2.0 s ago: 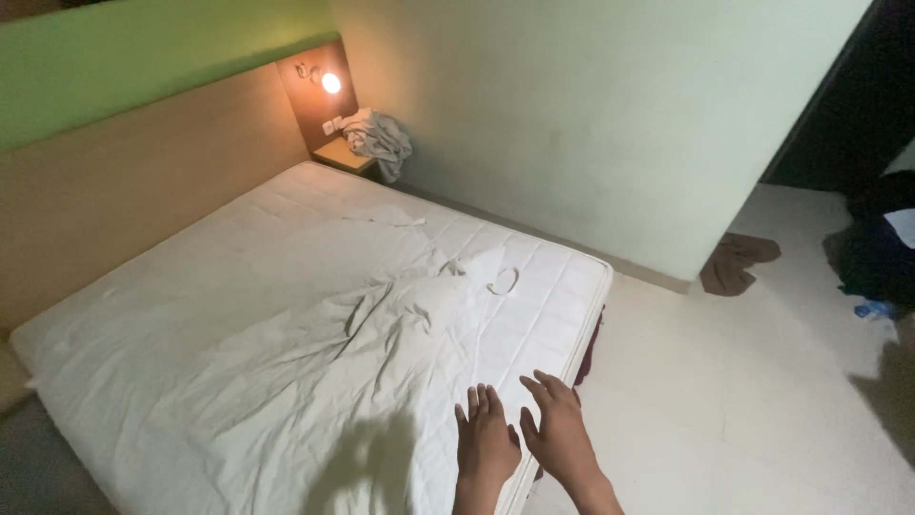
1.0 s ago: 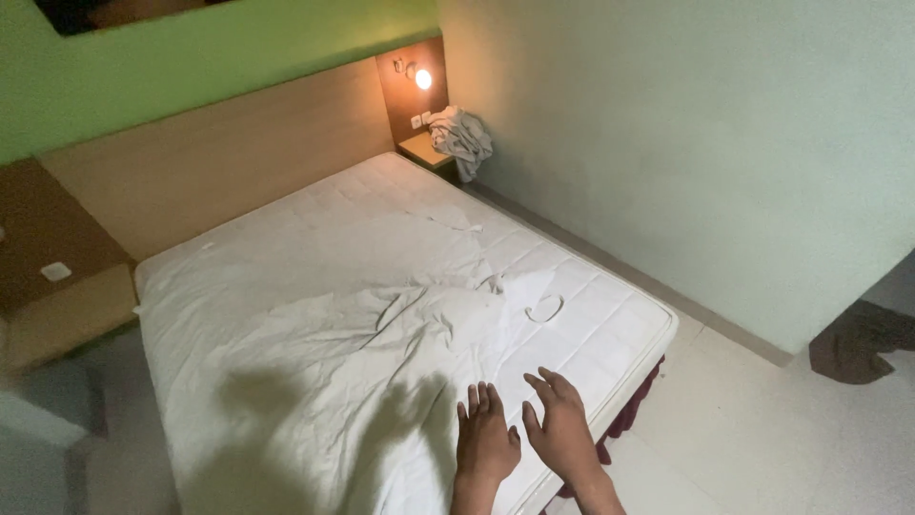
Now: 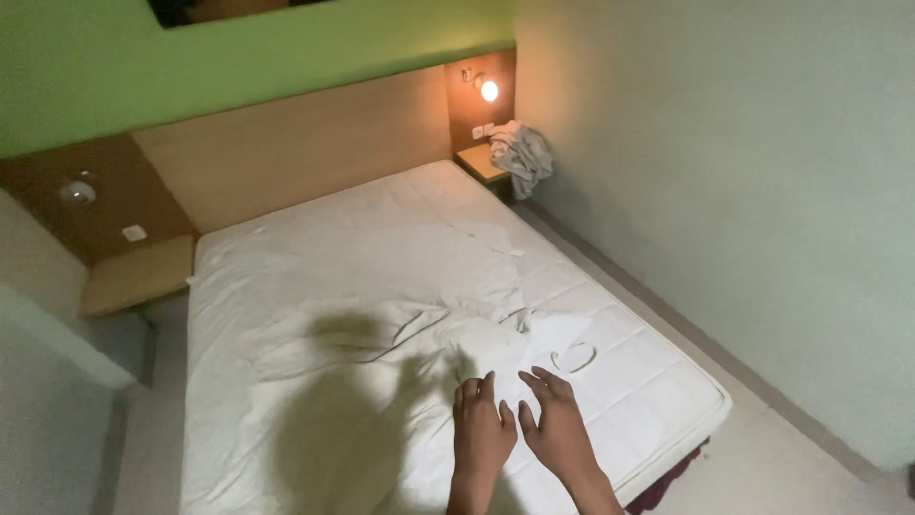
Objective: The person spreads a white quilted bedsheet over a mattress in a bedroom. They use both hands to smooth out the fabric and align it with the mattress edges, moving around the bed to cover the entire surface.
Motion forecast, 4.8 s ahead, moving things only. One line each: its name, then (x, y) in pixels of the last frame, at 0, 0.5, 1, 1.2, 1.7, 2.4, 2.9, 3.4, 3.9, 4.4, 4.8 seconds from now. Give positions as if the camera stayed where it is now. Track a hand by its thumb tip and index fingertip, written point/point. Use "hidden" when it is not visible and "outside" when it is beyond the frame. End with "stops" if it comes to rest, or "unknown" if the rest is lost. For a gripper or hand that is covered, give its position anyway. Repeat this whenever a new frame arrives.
left hand: (503, 404)/(489, 373) (514, 395)/(501, 367) (513, 391)/(502, 368) (514, 389)/(506, 368) (530, 387)/(520, 366) (541, 392)/(528, 372) (542, 401)/(518, 379) (539, 419)/(507, 390) (547, 433)/(515, 402) (546, 403)/(515, 375) (558, 399)/(527, 373)
right hand: (522, 407)/(523, 373) (551, 385)/(541, 353) (555, 372)/(544, 345) (554, 373)/(544, 346) (554, 367)/(545, 339) (557, 366)/(547, 340) (562, 371)/(550, 345) (582, 389)/(572, 358) (597, 410)/(589, 371) (591, 378)/(584, 342) (591, 364)/(581, 332)

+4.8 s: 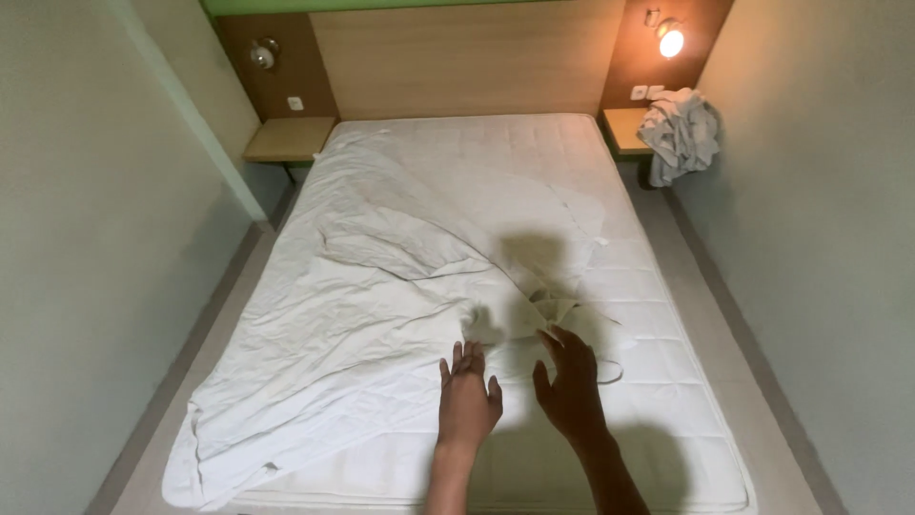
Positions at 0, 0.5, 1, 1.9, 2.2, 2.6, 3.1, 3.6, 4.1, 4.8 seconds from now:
white quilted bedsheet: (412, 272) (412, 272) (412, 272) (412, 272) (412, 272) (412, 272) (412, 272) (412, 272) (420, 340) (421, 336)
left hand: (489, 381)/(475, 343) (476, 404)/(459, 364) (475, 428)/(457, 387) (491, 401)/(473, 372) (476, 414)/(461, 387) (459, 438)/(449, 411) (459, 445)/(448, 426) (455, 441)/(444, 420) (447, 409)/(433, 391) (443, 402)/(429, 386)
right hand: (538, 366)/(542, 329) (542, 376)/(548, 338) (531, 412)/(531, 373) (513, 370)/(510, 344) (501, 393)/(499, 370) (485, 428)/(485, 410) (474, 442)/(473, 428) (469, 438)/(470, 421) (458, 402)/(460, 384) (458, 398)/(458, 382)

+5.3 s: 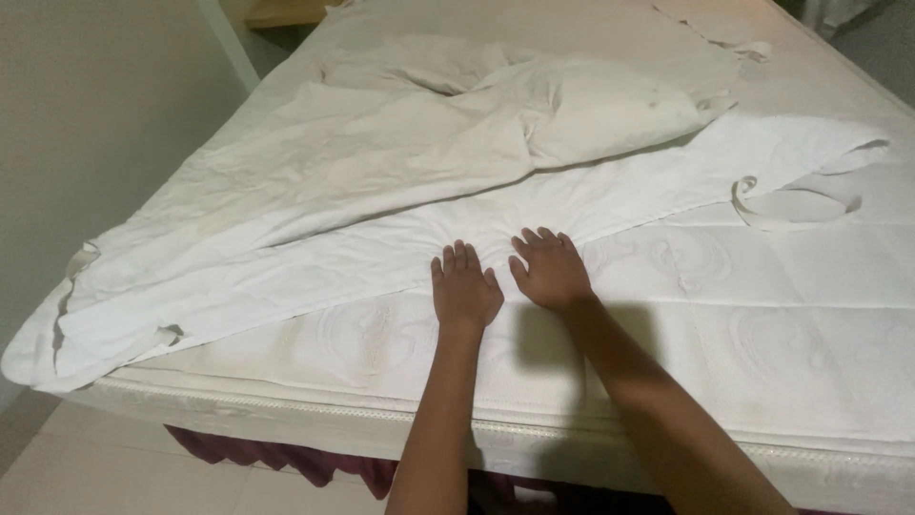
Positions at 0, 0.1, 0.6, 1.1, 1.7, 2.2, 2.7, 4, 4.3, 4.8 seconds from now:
white quilted bedsheet: (440, 140) (444, 140) (448, 141) (440, 139) (438, 145) (443, 142) (442, 140) (428, 146) stops
left hand: (489, 270)/(465, 246) (492, 274)/(468, 249) (501, 276)/(479, 252) (458, 270)/(435, 242) (463, 283)/(439, 255) (459, 289)/(433, 259) (458, 292)/(434, 257) (403, 297)/(369, 270) (402, 301)/(371, 273) (405, 307)/(371, 279)
right hand: (514, 262)/(518, 241) (517, 263)/(521, 242) (528, 271)/(531, 244) (509, 264)/(516, 230) (511, 275)/(517, 243) (498, 276)/(501, 233) (498, 281)/(498, 246) (438, 302)/(438, 264) (437, 305)/(436, 267) (441, 311)/(437, 273)

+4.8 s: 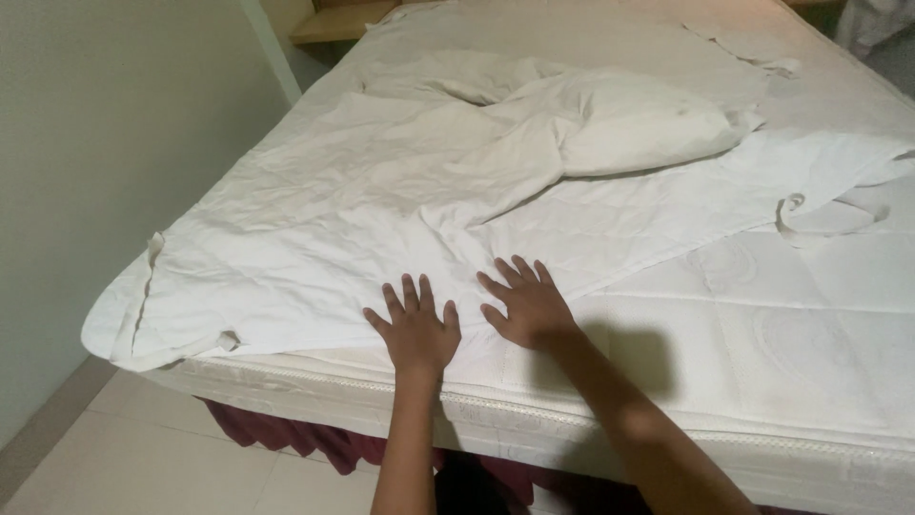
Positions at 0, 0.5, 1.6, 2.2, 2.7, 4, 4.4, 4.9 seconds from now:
left hand: (450, 306)/(419, 279) (515, 293)/(487, 259) (531, 291)/(512, 257) (554, 282)/(529, 252) (556, 284)/(542, 253) (578, 292)/(563, 257) stops
right hand: (485, 311)/(482, 275) (540, 277)/(540, 250) (545, 284)/(541, 257) (591, 275)/(595, 247) (585, 276)/(590, 248) (591, 281)/(604, 247) (596, 280)/(602, 258) (600, 280)/(610, 257)

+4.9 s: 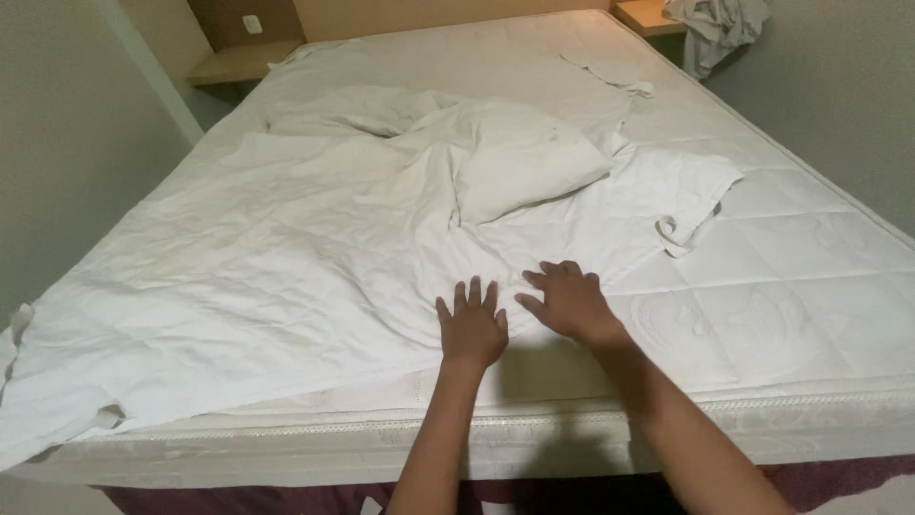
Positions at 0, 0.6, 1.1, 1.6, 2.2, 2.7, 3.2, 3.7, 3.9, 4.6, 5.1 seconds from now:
white quilted bedsheet: (389, 197) (388, 192) (393, 196) (391, 202) (393, 204) (398, 200) (396, 208) (397, 207) (396, 204) (403, 206) (397, 214)
left hand: (503, 312)/(490, 282) (520, 302)/(508, 272) (517, 309)/(512, 286) (546, 305)/(524, 272) (550, 311)/(541, 287) (552, 320)/(546, 295) (582, 324)/(552, 285) (576, 323)/(552, 289) (577, 326)/(551, 290) (578, 338)/(552, 298) (597, 341)/(564, 295)
right hand: (526, 297)/(531, 274) (547, 285)/(544, 270) (553, 293)/(551, 281) (569, 288)/(571, 262) (573, 298)/(579, 277) (577, 308)/(584, 288) (593, 296)/(593, 267) (591, 296)/(592, 272) (595, 298)/(595, 276) (600, 310)/(601, 286) (614, 309)/(611, 281)

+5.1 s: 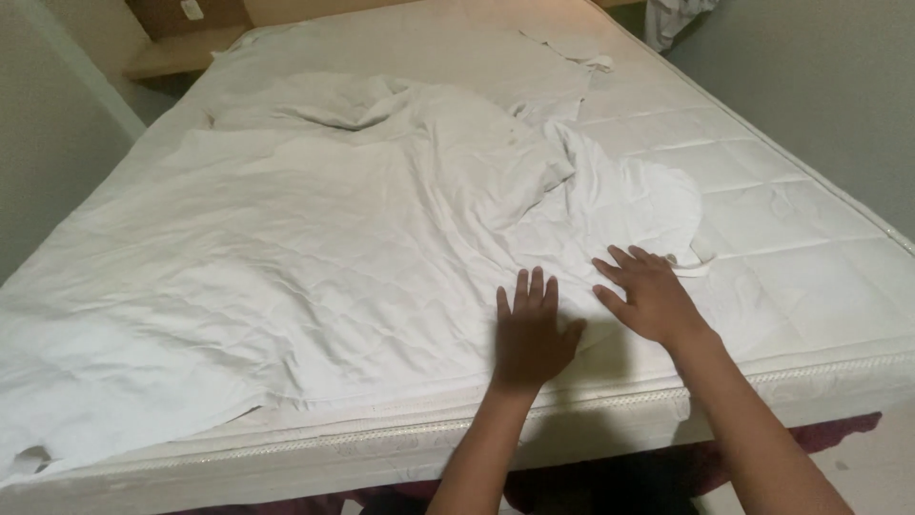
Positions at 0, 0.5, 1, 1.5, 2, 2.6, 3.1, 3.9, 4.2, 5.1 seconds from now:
white quilted bedsheet: (372, 203) (371, 200) (381, 201) (372, 207) (370, 216) (364, 212) (374, 216) (358, 218) (356, 224) (381, 223)
left hand: (582, 325)/(548, 280) (574, 327)/(548, 287) (576, 335)/(553, 292) (458, 325)/(429, 292) (438, 340)/(414, 311) (440, 351)/(413, 317) (386, 346)/(370, 317) (363, 369)/(343, 340) (369, 379)/(349, 348) (319, 364)/(293, 335)
right hand: (599, 292)/(596, 263) (600, 297)/(598, 272) (603, 307)/(602, 282) (481, 335)/(471, 301) (463, 351)/(455, 316) (462, 366)/(460, 326) (407, 361)/(400, 316) (384, 384)/(381, 343) (391, 395)/(387, 353) (351, 380)/(348, 338)

